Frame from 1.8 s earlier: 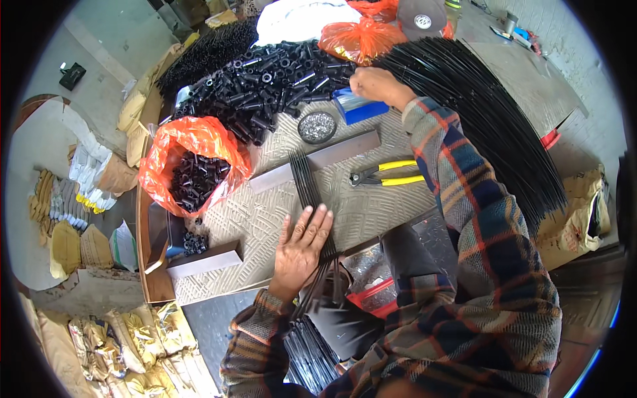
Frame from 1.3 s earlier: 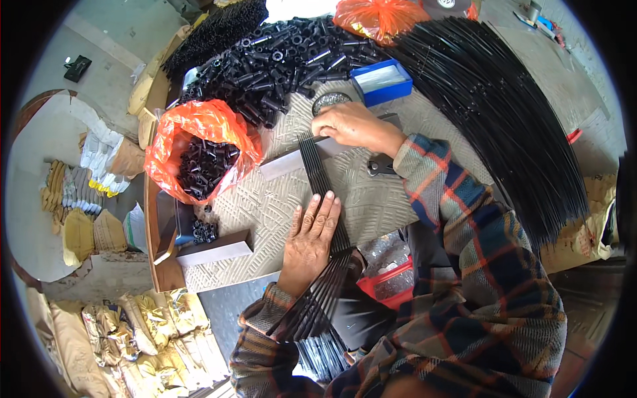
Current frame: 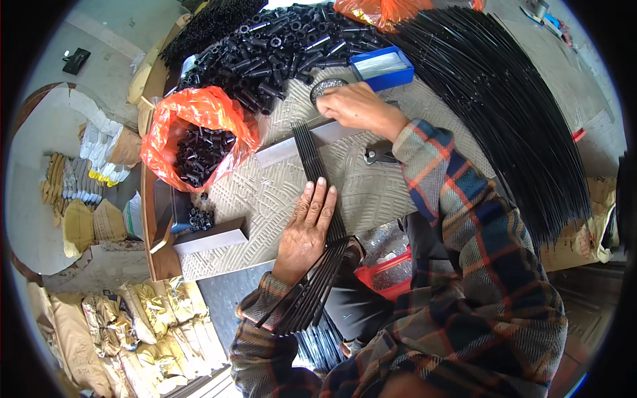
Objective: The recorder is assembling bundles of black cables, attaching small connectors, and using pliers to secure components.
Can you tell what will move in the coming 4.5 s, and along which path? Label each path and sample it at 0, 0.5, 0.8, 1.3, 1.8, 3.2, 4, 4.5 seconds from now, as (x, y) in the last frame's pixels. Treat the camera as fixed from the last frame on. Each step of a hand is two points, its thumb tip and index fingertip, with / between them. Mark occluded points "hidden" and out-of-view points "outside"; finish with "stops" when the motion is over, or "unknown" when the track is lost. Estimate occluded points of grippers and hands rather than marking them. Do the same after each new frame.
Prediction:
bundle of thin black ribs: (331, 217) (336, 216) (336, 220) (342, 227) hidden (343, 224) (341, 226) (342, 216)
thin silver wire: hidden hidden hidden (319, 125) (320, 125) (307, 130) (304, 129) hidden
left hand: (325, 227)/(332, 190) (361, 251)/(343, 195) (363, 251)/(339, 197) (360, 244)/(341, 198) unknown
right hand: (324, 114)/(325, 111) (384, 63)/(386, 64) (349, 68)/(352, 69) (342, 113)/(333, 115) (342, 115)/(330, 117) (330, 115)/(325, 117) (322, 116)/(319, 117) (330, 90)/(330, 88)

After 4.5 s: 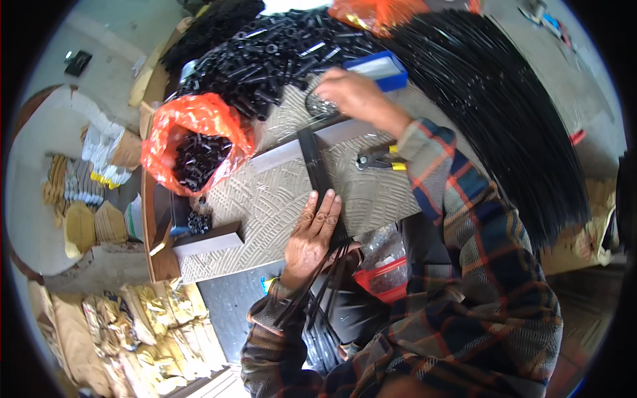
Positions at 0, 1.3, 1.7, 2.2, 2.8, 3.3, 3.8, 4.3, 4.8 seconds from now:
bundle of thin black ribs: (335, 221) (325, 277) (326, 271) (321, 267) (306, 278) (341, 256) (402, 303) (359, 245) (380, 272)
left hand: (355, 245)/(337, 200) (327, 271)/(329, 244) (335, 262)/(337, 236) (345, 286)/(332, 249) (338, 301)/(315, 266) (351, 236)/(350, 202) (326, 281)/(289, 271) (385, 300)/(383, 286) (384, 307)/(375, 296)
right hand: (323, 96)/(324, 94) (369, 254)/(337, 264) (384, 248)/(340, 267) (365, 280)/(357, 283) (335, 311)/(304, 304) (393, 340)/(392, 339) (515, 338)/(520, 322) (394, 305)/(397, 294) (398, 317)/(394, 312)

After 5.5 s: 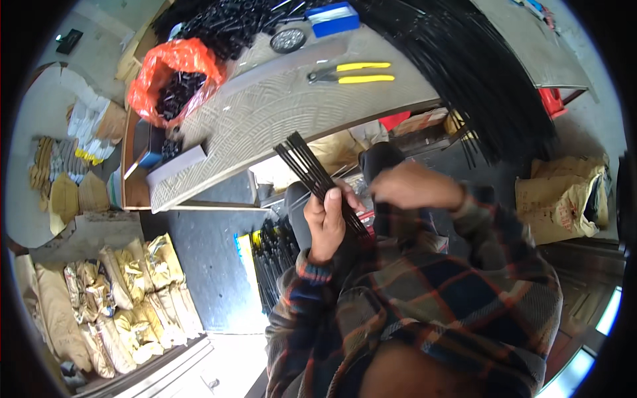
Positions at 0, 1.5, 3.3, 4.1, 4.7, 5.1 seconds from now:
bundle of thin black ribs: (323, 187) (307, 187) (348, 240) (348, 240) (347, 234) (346, 233)
long black plastic sleeve: hidden (221, 46) (306, 151) (298, 158) stops
thin silver wire: hidden (294, 171) (324, 193) (316, 191) (315, 186) (315, 185)
thin silver wire: hidden (301, 172) (334, 194) (327, 191) (327, 184) (329, 185)
left hand: (330, 189)/(346, 189) (308, 173)/(319, 173) (328, 207)/(310, 188) (324, 205)/(307, 190) (322, 198)/(309, 186) (321, 199)/(304, 185)
right hand: (380, 200)/(379, 192) (212, 39)/(214, 42) (288, 177)/(302, 166) (280, 189)/(304, 170) (279, 187)/(310, 165) (278, 183)/(308, 163)

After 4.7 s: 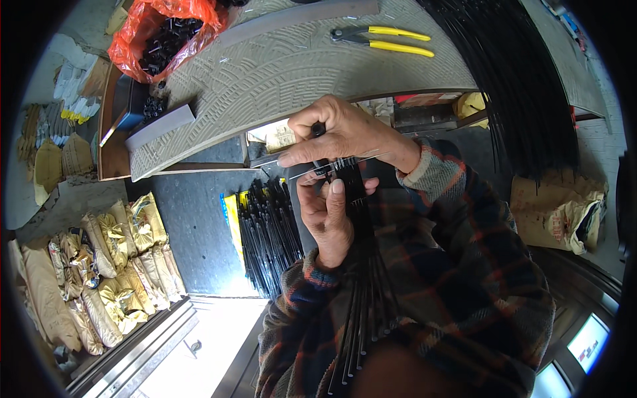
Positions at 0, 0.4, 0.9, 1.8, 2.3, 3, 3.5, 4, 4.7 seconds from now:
bundle of thin black ribs: (362, 229) (361, 228) (358, 228) (357, 229) (356, 231) (355, 232) (354, 236) (355, 236) (347, 228)
long black plastic sleeve: (317, 130) (314, 131) (356, 125) (386, 162) (359, 184) (348, 189) (357, 193) (356, 187) (300, 134)
short black plastic connector: (320, 165) (318, 166) (308, 162) (300, 169) (290, 179) (286, 179) (286, 183) (295, 182) (322, 167)
thin silver wire: (329, 166) (329, 165) (324, 165) (328, 167) (326, 175) (318, 176) (318, 180) (313, 185) (332, 169)
thin silver wire: (344, 165) (346, 166) (332, 169) (335, 171) (332, 178) (325, 175) (329, 176) (328, 177) (354, 159)
left hand: (337, 183)/(321, 165) (336, 183)/(314, 163) (327, 186)/(314, 170) (325, 190)/(304, 178) (309, 203)/(292, 189) (297, 202)/(297, 185) (298, 204)/(292, 185) (303, 205)/(308, 185) (327, 184)/(322, 165)
right hand: (287, 167)/(327, 141) (283, 159)/(323, 138) (341, 114)/(317, 132) (364, 153)/(350, 146) (324, 207)/(323, 195) (316, 206)/(314, 189) (323, 203)/(321, 192) (323, 203)/(318, 187) (297, 163)/(271, 127)

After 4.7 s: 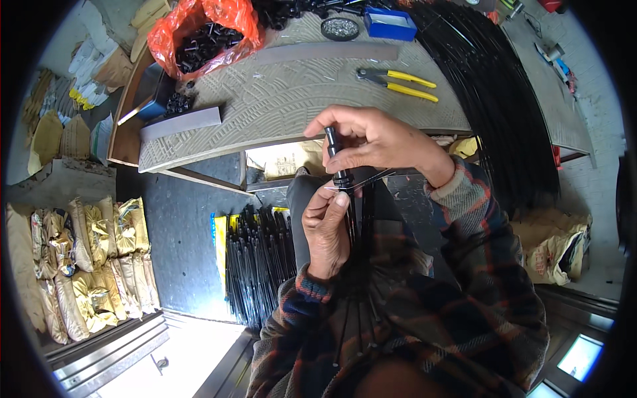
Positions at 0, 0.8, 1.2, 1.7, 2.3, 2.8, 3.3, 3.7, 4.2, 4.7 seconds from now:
bundle of thin black ribs: (358, 239) (353, 240) (354, 246) (347, 245) (344, 245) (341, 245) (341, 239) (317, 216) (272, 230) (274, 233)
long black plastic sleeve: (333, 147) (322, 159) (324, 162) (286, 171) (277, 178) (272, 183) (273, 181) (293, 171) (244, 205) (244, 204)
short black plastic connector: (342, 182) (334, 187) (334, 191) (305, 198) (297, 201) (295, 207) (296, 205) (317, 185) (273, 215) (273, 216)
thin silver wire: (350, 185) (341, 187) (340, 191) (323, 193) (319, 194) (317, 202) (310, 199) (351, 193) (292, 212) (281, 209)
thin silver wire: (370, 178) hidden hidden (333, 192) (328, 195) (327, 204) (343, 199) (361, 194) (301, 212) hidden
left hand: (345, 197)/(342, 180) (336, 198)/(330, 177) (334, 204)/(329, 186) (304, 209)/(311, 189) (296, 215)/(305, 190) (293, 222)/(302, 193) (288, 219)/(300, 188) (311, 217)/(297, 165) (271, 226)/(263, 207) (268, 228)/(264, 206)
right hand: (328, 171)/(308, 138) (328, 175)/(297, 143) (332, 190)/(305, 146) (323, 209)/(326, 178) (323, 214)/(320, 210) (317, 225)/(321, 213) (314, 221)/(306, 216) (332, 206)/(335, 195) (295, 227)/(293, 212) (290, 225)/(293, 214)

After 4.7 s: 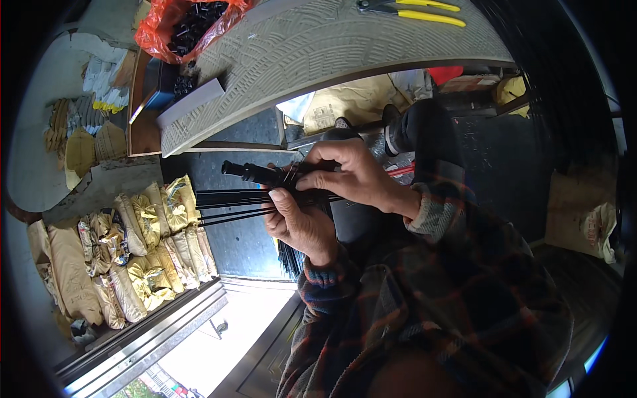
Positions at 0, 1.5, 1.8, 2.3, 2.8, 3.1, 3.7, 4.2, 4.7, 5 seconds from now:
bundle of thin black ribs: (284, 199) (286, 207) (284, 211) (284, 217) (288, 228) (285, 229) (311, 176) (302, 186) (313, 196) (313, 193)
yellow-handled pliers: (409, 10) (409, 10) (409, 10) (409, 10) (409, 10) (409, 10) (407, 1) (402, 40) (412, 134) (421, 142)
long black plastic sleeve: (247, 172) (251, 192) (249, 198) (256, 206) (264, 225) (261, 224) (320, 167) (309, 184) (330, 191) (326, 187)
short black plastic connector: (281, 180) (284, 195) (282, 201) (287, 206) (295, 218) (289, 218) hidden hidden hidden hidden
thin silver wire: (290, 171) (302, 189) (294, 188) (308, 196) (306, 202) (302, 200) hidden hidden hidden hidden
thin silver wire: hidden (308, 187) (299, 189) (305, 195) (311, 201) hidden hidden hidden hidden hidden
left hand: (274, 194)/(272, 170) (271, 212)/(282, 177) (266, 218)/(281, 182) (275, 221)/(298, 184) (283, 240)/(307, 203) (288, 240)/(305, 198) (343, 164)/(332, 152) (339, 178)/(331, 175) (355, 190)/(346, 189) (351, 189)/(344, 187)
right hand: (301, 187)/(305, 175) (305, 203)/(311, 191) (306, 207)/(306, 193) (312, 211)/(317, 196) (315, 221)/(308, 186) (312, 221)/(296, 182) (405, 12)/outside (401, 51)/(400, 53) (400, 128)/(368, 116) (401, 134)/(395, 139)

